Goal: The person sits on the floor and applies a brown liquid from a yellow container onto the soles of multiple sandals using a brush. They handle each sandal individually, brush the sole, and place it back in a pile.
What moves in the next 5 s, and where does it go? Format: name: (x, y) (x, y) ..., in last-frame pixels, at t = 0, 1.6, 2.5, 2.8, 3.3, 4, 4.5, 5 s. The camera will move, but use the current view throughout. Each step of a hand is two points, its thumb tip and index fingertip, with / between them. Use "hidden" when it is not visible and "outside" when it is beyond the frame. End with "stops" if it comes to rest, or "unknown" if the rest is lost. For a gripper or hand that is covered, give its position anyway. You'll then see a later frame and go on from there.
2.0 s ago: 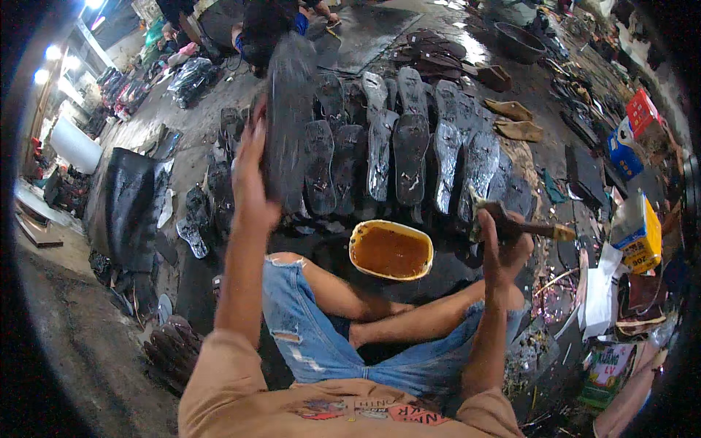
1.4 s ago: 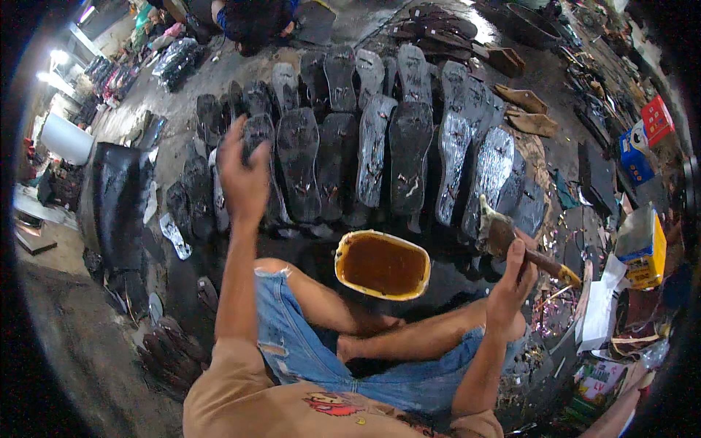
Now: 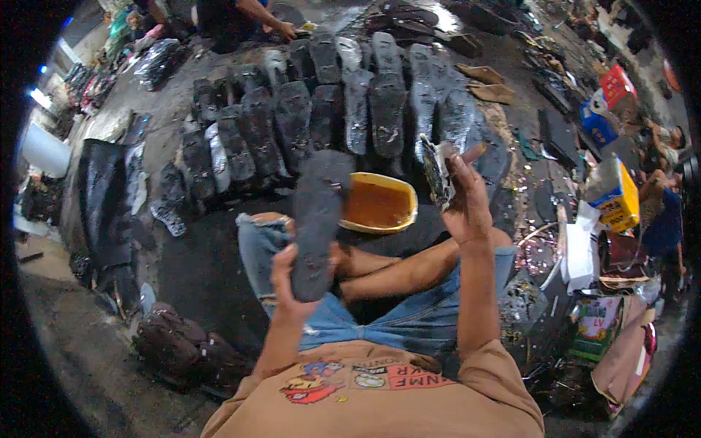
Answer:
wooden-handled glue brush: (447, 166) (399, 212) (487, 187) (477, 198) (464, 188) (435, 190) (429, 207) (371, 160)
black-soled sandal: (319, 224) (345, 188) (248, 20) (279, 61) stops
black-soled sandal: hidden hidden hidden hidden (184, 332) (216, 286) (282, 255) (337, 249)
left hand: (286, 246)/(310, 233) (315, 204)/(324, 179) (235, 42)/(243, 40) (257, 67)/(257, 69) (214, 345)/(189, 350) (237, 305)/(202, 293) (279, 290)/(279, 268) (307, 258)/(335, 249)
right hand: (455, 159)/(448, 150) (367, 231)/(374, 218) (459, 185)/(468, 184) (458, 192)/(464, 199) (462, 185)/(466, 185) (433, 188)/(439, 189) (446, 196)/(442, 196) (353, 194)/(361, 179)

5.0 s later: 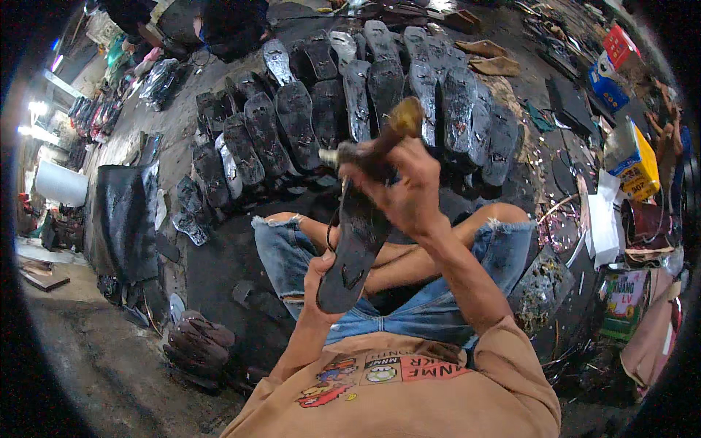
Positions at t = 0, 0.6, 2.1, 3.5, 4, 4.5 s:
wooden-handled glue brush: (372, 148) (466, 119) (470, 183) (396, 194) (435, 189) (440, 196)
black-soled sandal: (355, 241) (361, 239) (325, 65) (408, 39) stops
black-soled sandal: hidden hidden hidden (258, 302) (290, 258) (291, 251)
left hand: (322, 252)/(350, 241) (320, 253)/(348, 233) (304, 79)/(303, 60) (278, 307)/(246, 299) (279, 263)/(267, 250) (312, 281)/(301, 266)
right hand: (359, 184)/(364, 169) (428, 136)/(441, 127) (441, 187)/(452, 174) (400, 194)/(408, 188) (439, 182)/(448, 180) (440, 189)/(452, 189)

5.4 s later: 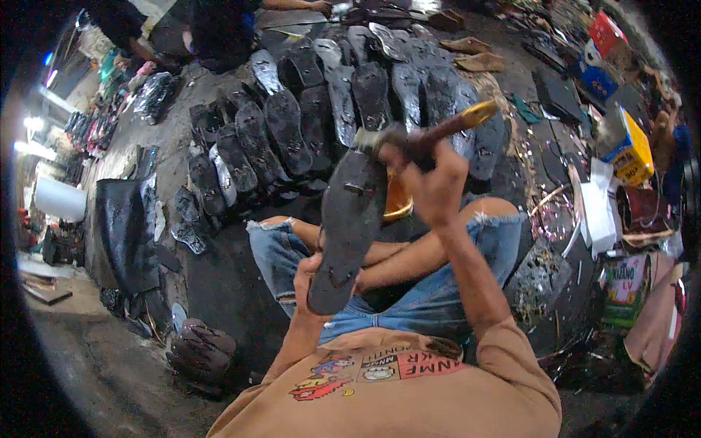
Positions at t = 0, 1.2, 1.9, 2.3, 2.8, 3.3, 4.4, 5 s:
wooden-handled glue brush: (418, 140) (400, 196) (477, 141) (476, 163) (474, 157) (404, 187) (421, 198) (417, 137)
black-soled sandal: (347, 228) (336, 182) (225, 29) (343, 36) (335, 47) stops
black-soled sandal: hidden hidden hidden hidden hidden (253, 389) (266, 248) (300, 224)
left hand: (308, 256)/(339, 246) (312, 213)/(317, 184) (210, 44)/(215, 38) (323, 47)/(321, 47) (255, 329)/(230, 328) (280, 391)/(261, 406) (293, 282)/(281, 259) (287, 244)/(304, 232)
right hand: (386, 167)/(397, 154) (358, 225)/(366, 205) (443, 145)/(455, 143) (452, 161)/(464, 160) (456, 159)/(462, 162) (403, 191)/(410, 185) (423, 191)/(431, 183) (389, 160)/(392, 144)

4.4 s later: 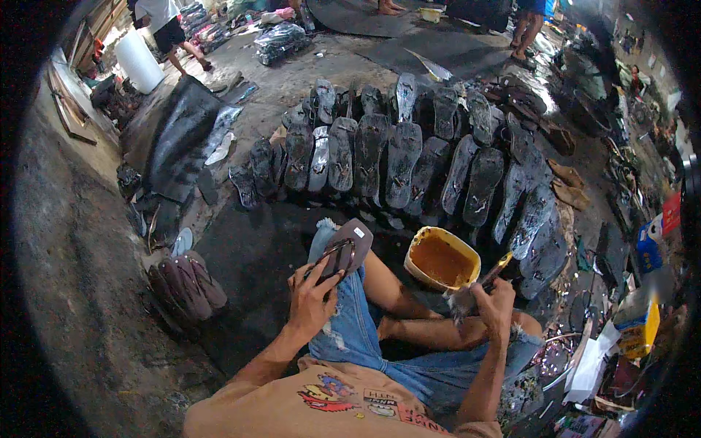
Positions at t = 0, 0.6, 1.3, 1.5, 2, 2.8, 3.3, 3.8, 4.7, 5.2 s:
wooden-handled glue brush: (478, 287) (518, 245) (490, 237) (523, 249) (386, 340) (439, 313) (526, 274) (501, 259) (492, 278) (440, 255)
black-soled sandal: (341, 255) (395, 259) (416, 288) (424, 276) (422, 242) (431, 176) (410, 92) (429, 106) stops
black-soled sandal: hidden hidden hidden hidden hidden hidden hidden hidden (338, 248) (402, 257)
left hand: (335, 293)/(339, 268) (364, 264)/(384, 263) (376, 280)/(404, 287) (377, 264)/(407, 271) (389, 253)/(400, 236) (401, 187)/(409, 168) (396, 92)/(394, 95) (288, 292)/(259, 275) (326, 286)/(331, 260) (369, 267)/(392, 268)
right hand: (484, 283)/(491, 279) (489, 250)/(496, 238) (484, 244)/(499, 237) (484, 256)/(495, 247) (388, 313)/(400, 299) (438, 297)/(452, 285) (511, 266)/(517, 269) (494, 259)/(502, 255) (487, 275)/(495, 279) (438, 252)/(452, 242)

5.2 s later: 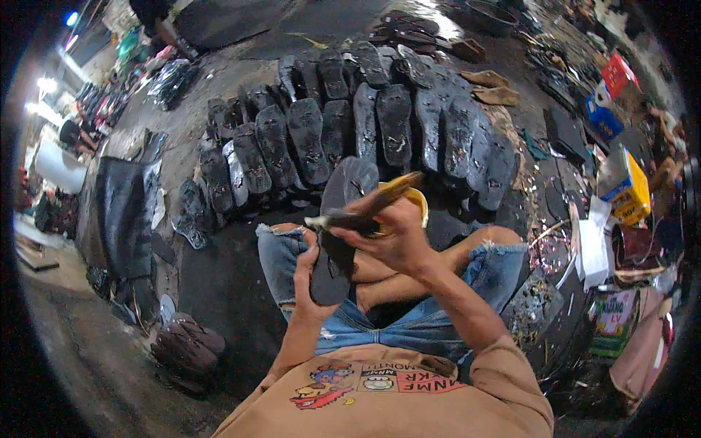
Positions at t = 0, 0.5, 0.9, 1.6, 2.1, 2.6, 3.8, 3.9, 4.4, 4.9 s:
wooden-handled glue brush: (361, 210) (433, 169) (351, 307) (433, 188) (487, 183) (485, 195) (449, 194) (447, 213) (465, 161) (368, 252)
black-soled sandal: (342, 228) (344, 239) (348, 213) (356, 197) (227, 58) (222, 118) stops
black-soled sandal: hidden hidden hidden hidden hidden hidden (180, 331) (262, 247) (316, 223) (341, 223)
left hand: (307, 252)/(330, 243) (308, 262)/(340, 255) (322, 237)/(340, 221) (317, 219)/(341, 203) (217, 76)/(222, 74) (232, 121)/(223, 113) (201, 336)/(182, 331) (263, 305)/(250, 272) (297, 255)/(311, 236) (309, 250)/(341, 237)
right hand: (359, 209)/(367, 193) (400, 177)/(413, 166) (358, 284)/(357, 276) (393, 214)/(410, 197) (466, 181)/(475, 180) (471, 191)/(480, 200) (436, 197)/(441, 195) (443, 211)/(451, 210) (467, 159)/(468, 154) (363, 249)/(364, 238)

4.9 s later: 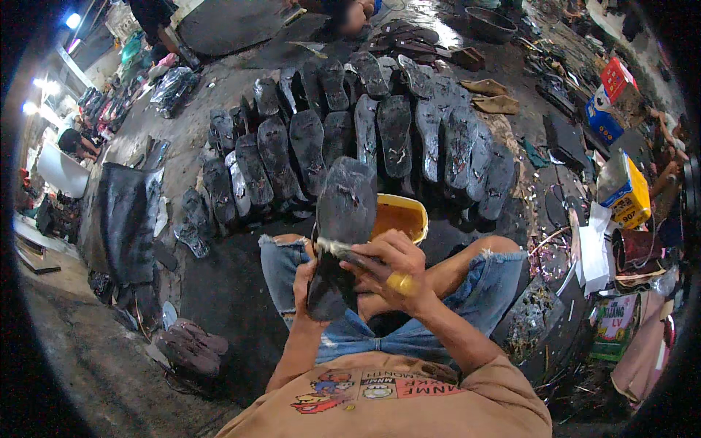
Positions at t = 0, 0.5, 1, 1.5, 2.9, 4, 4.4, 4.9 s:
wooden-handled glue brush: (367, 264) (400, 202) (413, 248) (438, 247) (438, 219) (420, 89) (504, 137) (515, 144)
yellow glue container: (394, 220) (394, 220) (394, 220) (394, 220) (385, 222) (345, 74) (330, 47) (335, 47)
black-soled sandal: (341, 235) (354, 221) (345, 198) (263, 157) (222, 180) stops
left hand: (310, 263)/(341, 250) (337, 252)/(339, 226) (325, 214)/(328, 190) (280, 198)/(241, 167) (356, 226)/(358, 222) (314, 88)/(319, 94) (311, 49)/(307, 60) (312, 46)/(306, 57)
right hand: (362, 261)/(363, 251) (374, 232)/(376, 219) (352, 289)/(351, 279) (424, 225)/(428, 210) (453, 209)/(442, 209) (438, 83)/(422, 77) (517, 134)/(506, 127) (530, 144)/(519, 137)

